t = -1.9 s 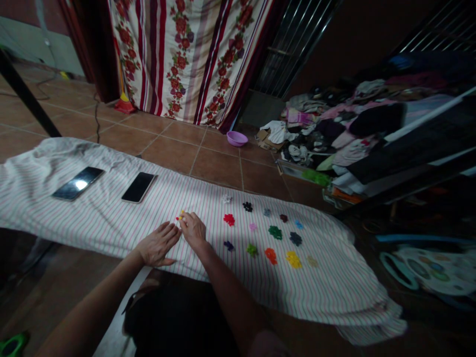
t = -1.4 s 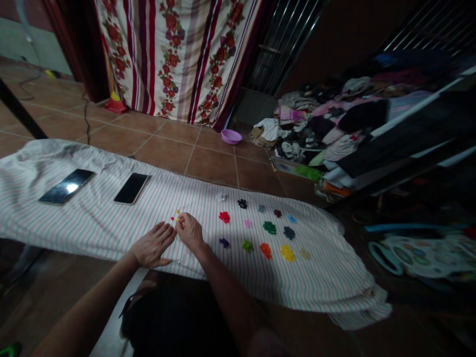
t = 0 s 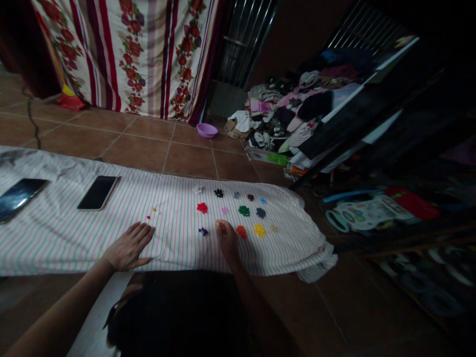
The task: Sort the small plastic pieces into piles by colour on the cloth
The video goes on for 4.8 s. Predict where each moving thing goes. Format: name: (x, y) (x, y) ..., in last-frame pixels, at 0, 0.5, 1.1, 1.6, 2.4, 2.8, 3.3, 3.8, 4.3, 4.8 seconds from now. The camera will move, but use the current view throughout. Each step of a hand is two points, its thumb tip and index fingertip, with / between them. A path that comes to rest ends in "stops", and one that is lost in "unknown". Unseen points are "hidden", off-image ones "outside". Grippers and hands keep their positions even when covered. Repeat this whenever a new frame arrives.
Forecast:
small yellow plastic piece: (218, 224) (241, 228) (265, 229) (262, 227) hidden hidden hidden hidden hidden hidden
right hand: (219, 226)/(216, 223) (243, 229)/(240, 226) (268, 228)/(265, 228) (266, 229)/(262, 226) (267, 228)/(263, 224) (251, 228)/(248, 226) (239, 234)/(236, 229) (223, 234)/(220, 226) (221, 234)/(216, 228) (220, 234)/(215, 229)

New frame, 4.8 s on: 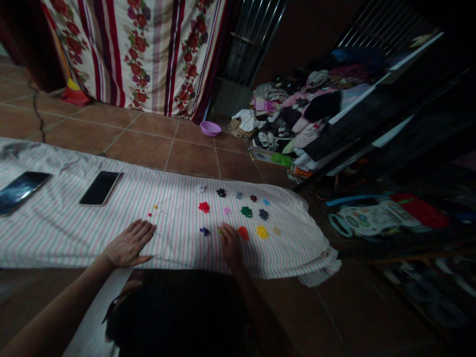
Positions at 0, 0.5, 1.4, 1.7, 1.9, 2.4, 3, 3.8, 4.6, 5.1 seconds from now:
small red plastic piece: (150, 215) (150, 215) (150, 215) (150, 215) (150, 215) (150, 215) (150, 216) (166, 220) (201, 210) (211, 209)
right hand: (222, 234)/(217, 229) (232, 233)/(225, 225) (235, 237)/(231, 229) (218, 234)/(213, 226) (199, 233)/(191, 228) (164, 221)/(156, 216) (152, 217)/(147, 216) (169, 223)/(161, 221) (201, 213)/(199, 210) (212, 211)/(210, 208)

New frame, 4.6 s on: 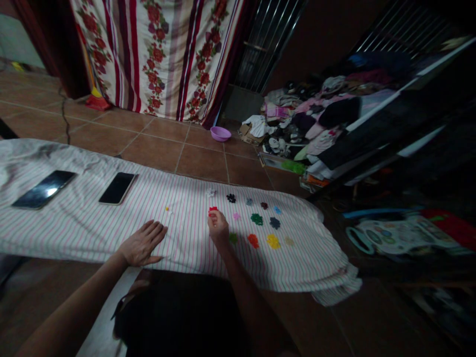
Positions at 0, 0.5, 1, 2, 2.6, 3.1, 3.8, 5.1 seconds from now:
small red plastic piece: (210, 214) (221, 214) (218, 213) hidden hidden hidden hidden hidden
small white plastic piece: (172, 211) (172, 211) (172, 211) (172, 211) (172, 211) (172, 211) (171, 212) (205, 196)
right hand: (211, 218)/(209, 214) (222, 217)/(220, 213) (222, 216)/(217, 212) (222, 216)/(216, 212) (209, 216)/(201, 212) (180, 217)/(172, 213) (171, 215)/(167, 214) (206, 200)/(201, 198)

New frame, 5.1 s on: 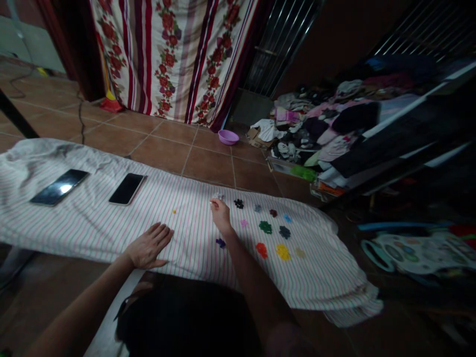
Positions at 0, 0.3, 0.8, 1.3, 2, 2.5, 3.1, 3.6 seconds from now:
small golden-yellow plastic piece: (175, 211) (175, 211) (175, 211) (175, 211) (175, 214) (176, 215) (217, 238) (266, 256)
left hand: (167, 261)/(173, 235) (167, 262)/(173, 235) (168, 263)/(174, 235) (167, 263)/(173, 236) (167, 262)/(173, 235) (167, 262)/(173, 235) (167, 260)/(173, 237) (167, 267)/(166, 244)
right hand: (213, 205)/(208, 202) (223, 201)/(219, 197) (223, 199)/(219, 196) (217, 201)/(211, 198) (175, 214)/(168, 212) (177, 219)/(172, 219) (221, 242)/(215, 238) (266, 260)/(263, 252)

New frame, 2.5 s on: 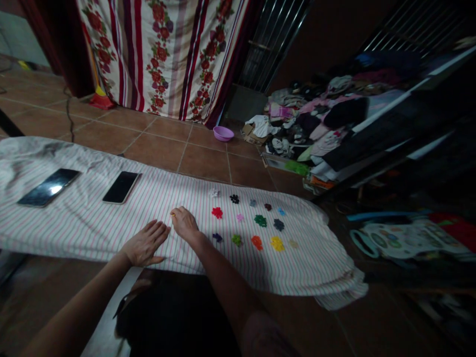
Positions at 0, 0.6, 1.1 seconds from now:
small golden-yellow plastic piece: (173, 212) (214, 233) (262, 248)
left hand: (165, 258)/(170, 232) (164, 257)/(170, 233) (165, 263)/(163, 240)
right hand: (174, 216)/(169, 216) (217, 237)/(211, 233) (262, 252)/(259, 245)

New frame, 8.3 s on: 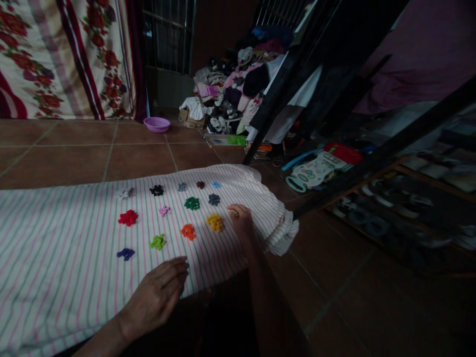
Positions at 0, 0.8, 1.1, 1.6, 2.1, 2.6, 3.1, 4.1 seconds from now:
left hand: (178, 284)/(191, 278) (179, 280)/(191, 276) (180, 280)/(191, 276) (180, 282)/(191, 278) (166, 289)/(179, 282) (117, 258)/(126, 255) (112, 250)/(119, 246) (130, 253)/(133, 246)
right hand: (232, 213)/(227, 211) (231, 211)/(228, 212) (235, 208)/(231, 207) (246, 210)/(242, 206) (174, 225)/(165, 224) (154, 248)/(148, 239) (153, 251)/(147, 239) (183, 223)/(177, 223)

